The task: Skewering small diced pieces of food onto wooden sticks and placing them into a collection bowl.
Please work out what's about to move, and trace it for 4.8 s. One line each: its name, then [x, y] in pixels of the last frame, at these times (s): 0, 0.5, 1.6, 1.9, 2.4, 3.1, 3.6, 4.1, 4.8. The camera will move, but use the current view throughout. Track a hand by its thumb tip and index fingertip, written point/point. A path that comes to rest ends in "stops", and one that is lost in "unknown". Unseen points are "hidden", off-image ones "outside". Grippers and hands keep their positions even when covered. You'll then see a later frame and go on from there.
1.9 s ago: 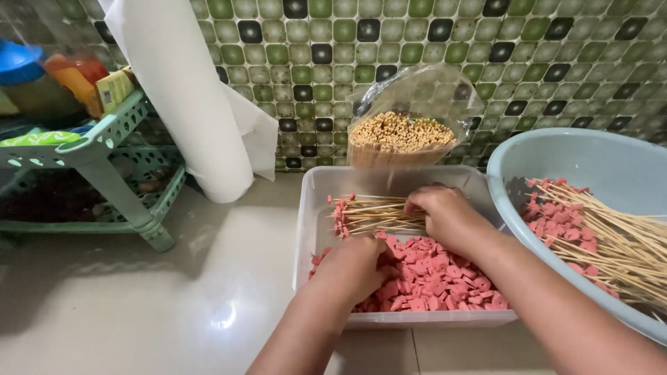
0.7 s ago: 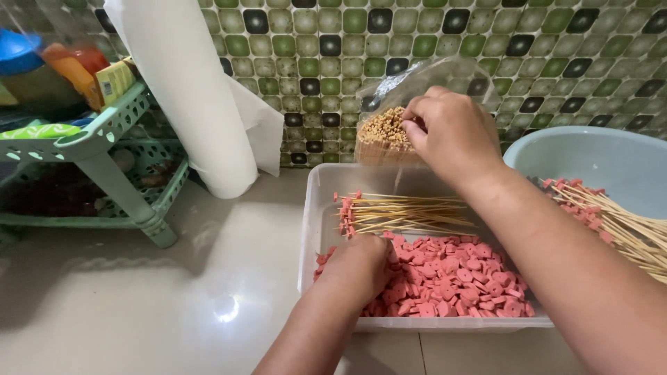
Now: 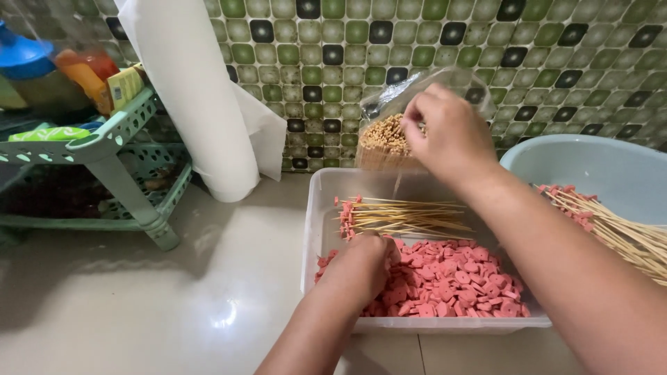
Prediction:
wooden skewer: hidden hidden [424, 239] [426, 238] [425, 226] [414, 230] [413, 229] [414, 232] [419, 233]
left hand: [383, 274]/[386, 263] [377, 254]/[387, 240] [390, 248]/[364, 218] [381, 250]/[356, 224] [360, 269]/[373, 274] [352, 209]/[361, 204] [356, 206]/[361, 203] [356, 212]/[361, 203] [368, 219]/[375, 210]

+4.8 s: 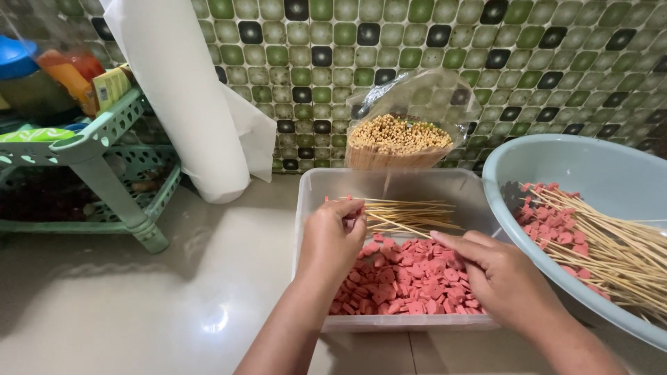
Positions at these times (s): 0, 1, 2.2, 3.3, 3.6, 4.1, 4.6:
wooden skewer: [411, 230] [383, 200] hidden hidden hidden hidden hidden
wooden skewer: hidden hidden hidden hidden [453, 234] [434, 271] [391, 225]
pink food piece: [361, 211] [336, 192] hidden hidden hidden hidden hidden
left hand: [360, 217]/[367, 208] [376, 276]/[380, 264] [382, 277]/[390, 259] [349, 249]/[375, 220] [348, 244]/[367, 207] [353, 249]/[385, 225] [359, 214]/[349, 196]
right hand: [467, 261]/[433, 232] [403, 203]/[401, 205] [388, 132]/[396, 131] unknown

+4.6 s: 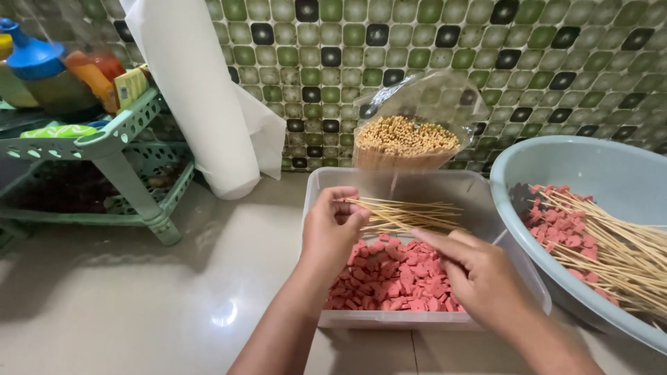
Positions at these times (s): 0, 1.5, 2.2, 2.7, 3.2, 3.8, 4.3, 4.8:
wooden skewer: [396, 222] [418, 217] [390, 195] hidden hidden hidden hidden hidden
wooden skewer: hidden hidden hidden hidden hidden hidden [534, 66] [442, 215]
pink food piece: [352, 206] [377, 185] [339, 190] hidden hidden hidden hidden hidden
left hand: [365, 211]/[355, 193] [369, 212]/[365, 185] [370, 269]/[381, 264] [377, 270]/[379, 266] [381, 260]/[385, 260] [388, 259]/[390, 261] [375, 217]/[379, 223] [378, 210]/[382, 218]
right hand: [449, 260]/[417, 222] [459, 254]/[433, 219] [438, 207]/[411, 206] [412, 142]/[397, 136] [405, 152]/[412, 150] [420, 133]/[423, 133] outside/[620, 14] [515, 175]/[503, 176]

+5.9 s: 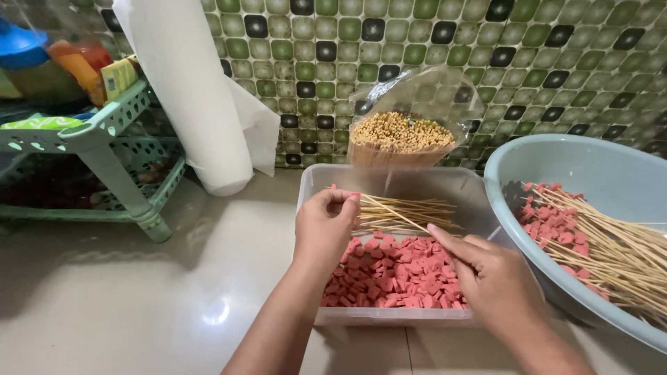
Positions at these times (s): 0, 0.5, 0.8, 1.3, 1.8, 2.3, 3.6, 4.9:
wooden skewer: [406, 220] [405, 223] [405, 225] [411, 230] [417, 207] [383, 187] hidden hidden
pink food piece: [354, 196] [354, 196] [356, 201] [364, 211] [381, 184] [338, 179] hidden hidden
large bunch of pink-tipped skewers: [394, 210] [394, 210] [394, 210] [394, 210] [394, 210] [394, 210] [387, 174] [642, 246]
left hand: [354, 197]/[359, 203] [350, 198]/[359, 203] [355, 200]/[359, 211] [361, 216]/[366, 212] [370, 220]/[366, 182] [360, 218]/[362, 213] [255, 172]/[263, 164] [608, 176]/[560, 173]
right hand: [458, 259]/[431, 227] [457, 262]/[431, 228] [459, 264]/[432, 231] [458, 264]/[432, 235] [460, 249]/[439, 220] [417, 196]/[406, 182] [413, 192]/[399, 177] [618, 258]/[583, 232]

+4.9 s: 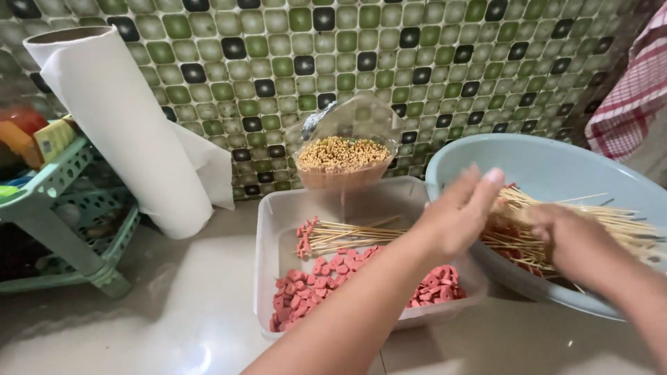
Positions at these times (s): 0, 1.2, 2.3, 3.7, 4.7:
large bunch of pink-tipped skewers: [558, 221] [498, 204] hidden hidden hidden
small bunch of pink-tipped skewers: [352, 236] [345, 235] [351, 205] [499, 202] [499, 202]
left hand: [497, 171]/[475, 171] [215, 223]/[252, 221] [304, 166]/[327, 171] [340, 257]/[340, 255] [349, 251]/[344, 265]
right hand: [545, 234]/[515, 216] [350, 252]/[344, 230] [361, 220]/[368, 224] [354, 245]/[357, 239] [346, 229]/[339, 238]

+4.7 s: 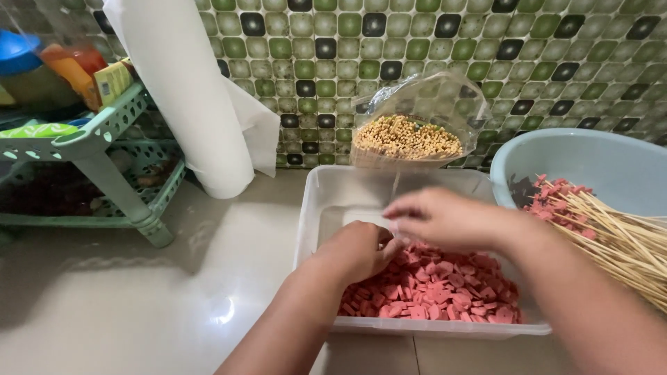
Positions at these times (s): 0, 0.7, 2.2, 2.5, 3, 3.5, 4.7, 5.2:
wooden skewer: hidden [414, 109] [425, 275] [441, 237] [425, 232] [421, 229] [416, 232] [424, 236]
pink food piece: hidden hidden hidden hidden hidden [364, 231] [367, 203] [383, 211]
left hand: [396, 243]/[385, 255] [376, 250]/[388, 250] [384, 258]/[387, 243] [383, 238]/[392, 226] [381, 251]/[379, 198] [363, 217]/[355, 191] [368, 202]/[358, 180] [388, 212]/[376, 190]
right hand: [399, 219]/[387, 227] [438, 98]/[413, 93] [477, 259]/[452, 264] [493, 235]/[476, 247] [461, 250]/[451, 247] [459, 253]/[448, 241] [463, 262]/[440, 239] [460, 260]/[443, 243]

